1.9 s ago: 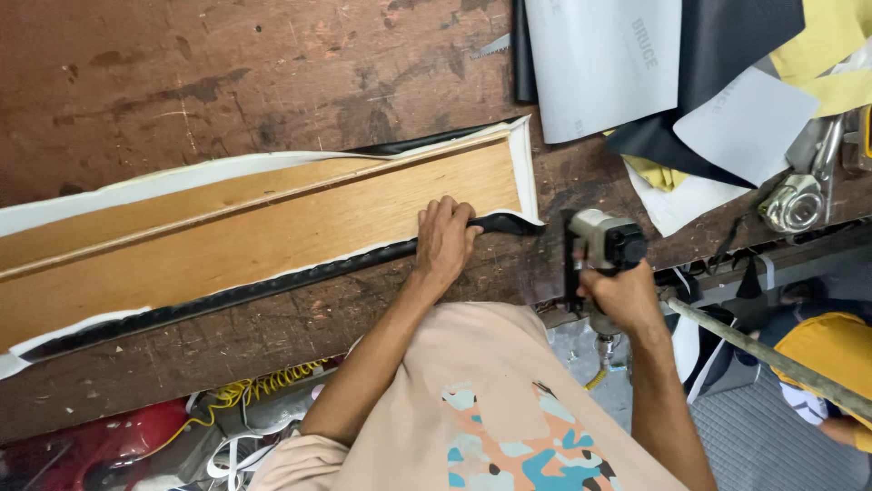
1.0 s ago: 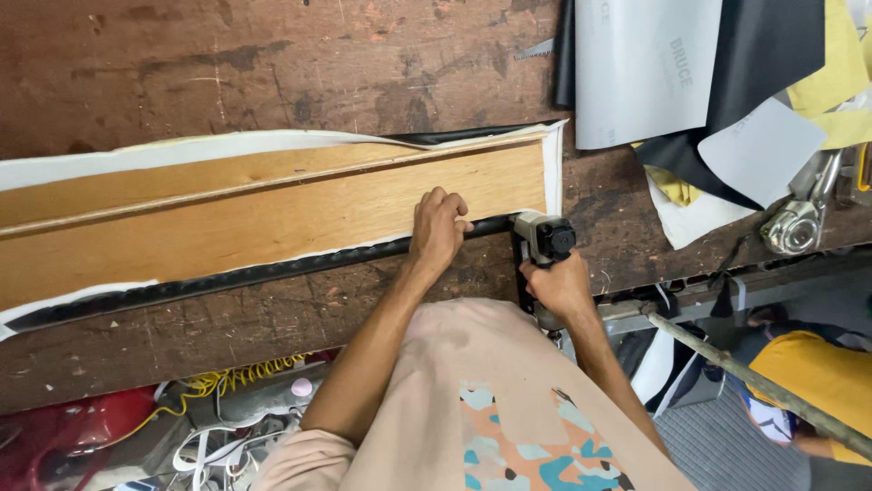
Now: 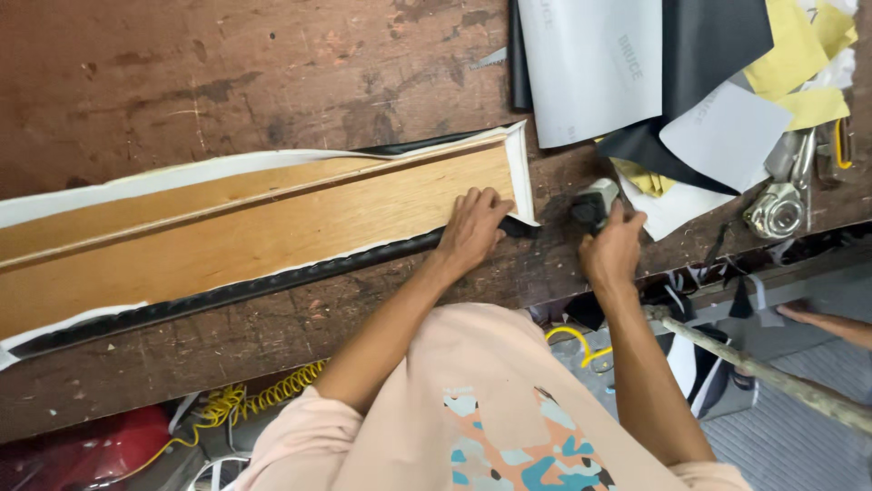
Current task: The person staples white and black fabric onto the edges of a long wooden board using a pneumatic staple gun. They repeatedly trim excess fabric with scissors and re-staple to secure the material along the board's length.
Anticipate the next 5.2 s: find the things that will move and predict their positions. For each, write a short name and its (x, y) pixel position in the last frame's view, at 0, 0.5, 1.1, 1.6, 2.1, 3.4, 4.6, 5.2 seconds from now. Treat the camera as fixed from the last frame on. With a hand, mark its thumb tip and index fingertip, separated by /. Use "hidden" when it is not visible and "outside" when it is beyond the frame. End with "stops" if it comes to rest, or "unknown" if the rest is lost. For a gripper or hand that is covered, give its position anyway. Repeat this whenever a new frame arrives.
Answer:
pneumatic staple gun: (598, 211) (584, 188) stops
long wooden board with fabric edging: (270, 235) (279, 243) (287, 224) (305, 208) (310, 200) (267, 223) (256, 231) (251, 234)
left hand: (502, 236)/(510, 207) (526, 230)/(528, 229) (557, 208)/(547, 206) (570, 164)/(551, 188) (558, 188)/(530, 195) (493, 223)/(498, 213) (513, 143)/(496, 131) (527, 122)/(523, 115)
right hand: (589, 240)/(620, 202) (575, 212)/(584, 208) (539, 221)/(547, 244) (554, 242)/(548, 234) (558, 238)/(556, 251) (520, 220)/(524, 210) (528, 215)/(538, 204) (528, 227)/(536, 212)

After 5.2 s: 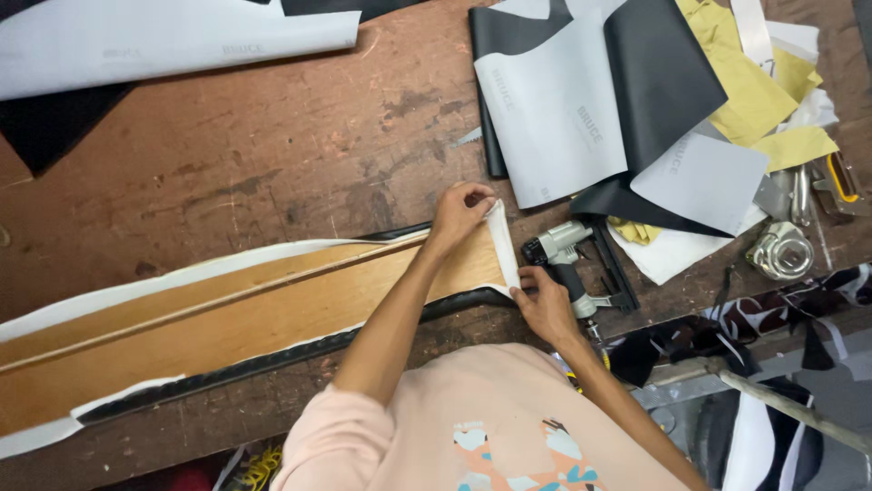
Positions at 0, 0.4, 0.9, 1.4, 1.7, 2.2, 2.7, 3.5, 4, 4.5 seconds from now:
long wooden board with fabric edging: (259, 311) (307, 278) (296, 294) (212, 349) (320, 293) (320, 293) (320, 293) (342, 292) (340, 284) (345, 286)
large metal scissors: hidden hidden hidden hidden hidden hidden hidden (627, 284) (633, 310) (631, 300)
left hand: (495, 194)/(491, 187) (546, 315)/(550, 305) (525, 366)/(539, 339) (416, 360)/(428, 329) (284, 211)/(277, 187) unknown
right hand: (512, 288)/(520, 272) (499, 283)/(503, 272) (503, 293)/(508, 278) (469, 294)/(472, 278) (459, 304)/(464, 289) (373, 345)/(374, 329) (366, 312)/(373, 292) (619, 285)/(611, 284) (591, 307)/(601, 296) (573, 305)/(589, 295)

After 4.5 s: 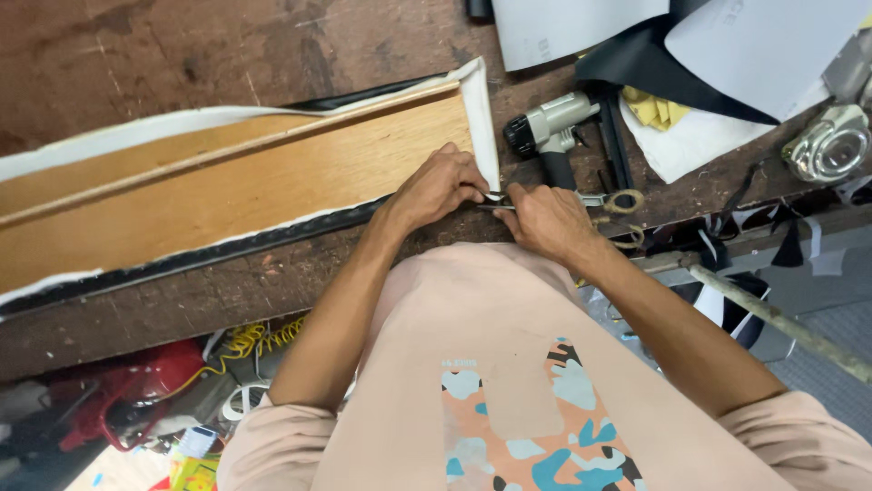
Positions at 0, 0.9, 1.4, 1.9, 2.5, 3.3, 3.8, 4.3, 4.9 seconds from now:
long wooden board with fabric edging: (252, 184) (255, 190) (256, 189) (254, 192) (252, 192) (240, 192) (242, 184) (223, 188) (234, 190)
large metal scissors: (565, 211) (564, 216) (568, 214) (565, 212) (548, 223) (516, 217) stops
left hand: (478, 199)/(485, 190) (491, 198)/(492, 195) (492, 200)/(492, 193) (491, 200)/(492, 191) (493, 195)/(496, 185) (496, 195)/(510, 188) (506, 195)/(516, 186) (512, 193)/(521, 183) (521, 198)/(530, 192)
right hand: (497, 215)/(519, 203) (489, 218)/(515, 210) (490, 218)/(515, 209) (490, 217)/(515, 211) (491, 219)/(508, 214) (488, 209)/(495, 223) (493, 206)/(496, 224) (495, 197)/(498, 218) (493, 192)/(496, 213)

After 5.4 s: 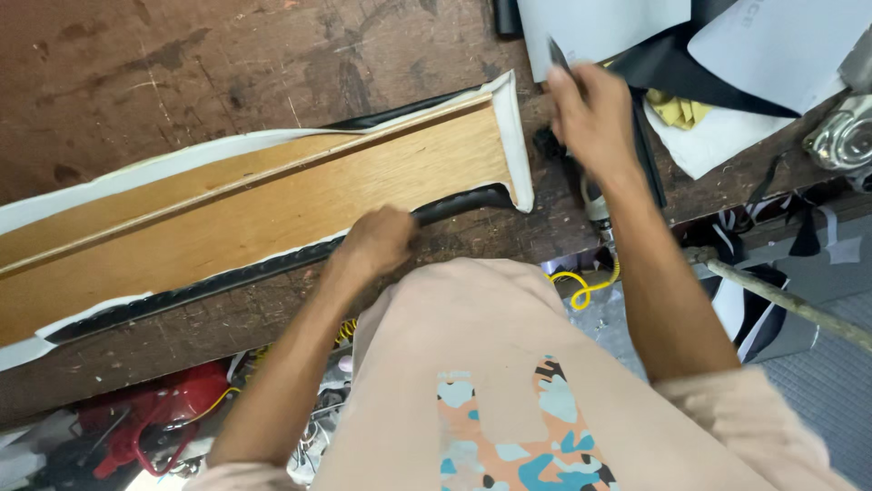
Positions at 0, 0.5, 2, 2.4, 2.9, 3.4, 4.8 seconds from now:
pneumatic staple gun: (589, 191) (589, 191) (540, 241) (530, 245) (531, 232) (536, 225) (526, 228)
large metal scissors: (572, 85) outside (528, 3) stops
left hand: (404, 246)/(405, 242) (503, 201)/(506, 186) (509, 186)/(507, 181) (506, 183)/(510, 180) (508, 180)/(510, 181) (509, 173)/(512, 175) (510, 175)/(517, 176)
right hand: (554, 78)/(555, 100) outside (565, 273)/(560, 237) (580, 257)/(544, 215) (579, 240)/(550, 203) (593, 238)/(570, 202) (541, 260)/(536, 228)

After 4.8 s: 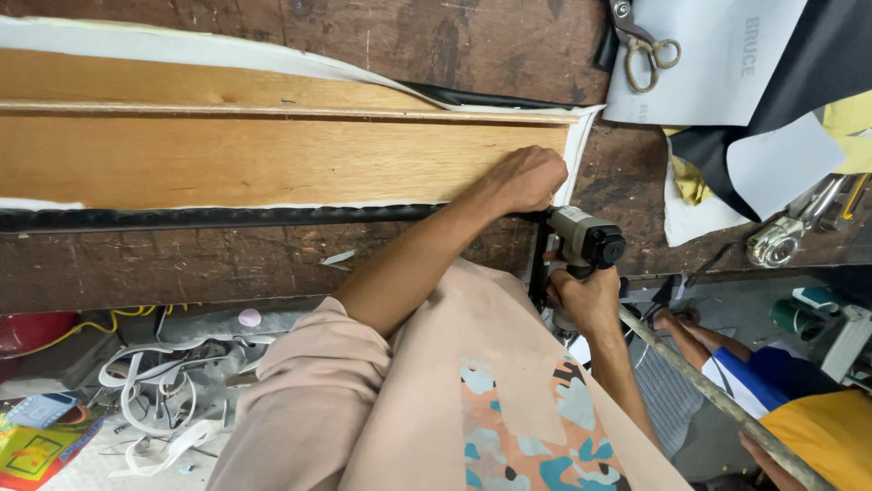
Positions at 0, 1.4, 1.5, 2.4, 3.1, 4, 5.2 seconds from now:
pneumatic staple gun: (580, 245) (637, 182) stops
long wooden board with fabric edging: (293, 143) (302, 150) (303, 151) (310, 142) (351, 140) (346, 143) (358, 149)
large metal scissors: (632, 34) (632, 34) (652, 13) (662, 152) (622, 217) (611, 211) (594, 211)
left hand: (539, 184)/(544, 187) (556, 202)/(563, 198) (556, 204)/(563, 200) (556, 197)/(561, 193) (549, 188)/(557, 185) (549, 193)/(553, 185) (590, 192)/(592, 182)
right hand: (559, 275)/(560, 243) (682, 80)/(709, 45) (659, 65)/(688, 28) (654, 209)/(653, 197) (653, 251)/(657, 231) (640, 238)/(642, 220) (619, 236)/(619, 220)

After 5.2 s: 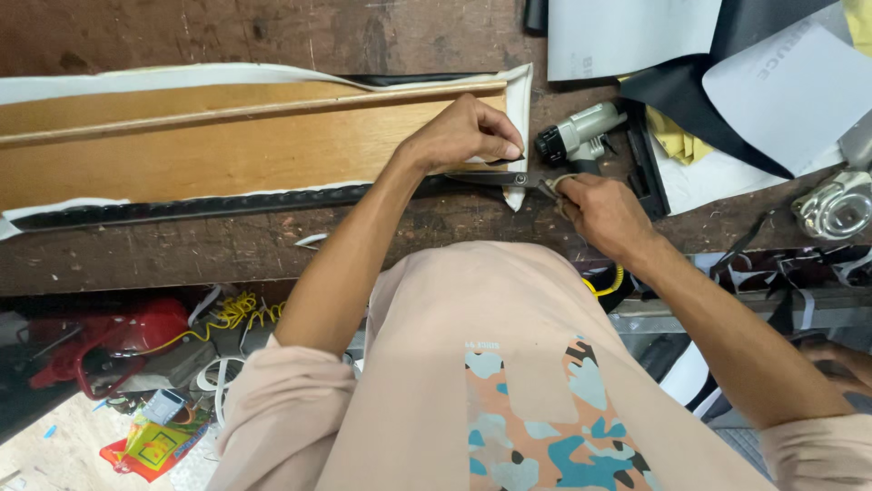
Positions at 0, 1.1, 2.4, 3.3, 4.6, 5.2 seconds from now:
long wooden board with fabric edging: (266, 146) (240, 151) (257, 87) (274, 48) (295, 22) (286, 26)
large metal scissors: (529, 180) outside outside (590, 51) (588, 55) (589, 62)
small white fabric scrap: (504, 160) (466, 160) (466, 160) hidden hidden hidden
left hand: (511, 160)/(516, 150) (469, 118)/(458, 90) (502, 78)/(499, 63) (500, 71)/(502, 57) (501, 70)/(503, 54) (498, 70)/(496, 61)
right hand: (561, 203)/(559, 186) (566, 46)/(586, 29) outside (530, 68)/(551, 69) (515, 78)/(534, 78) (534, 93)/(535, 82)

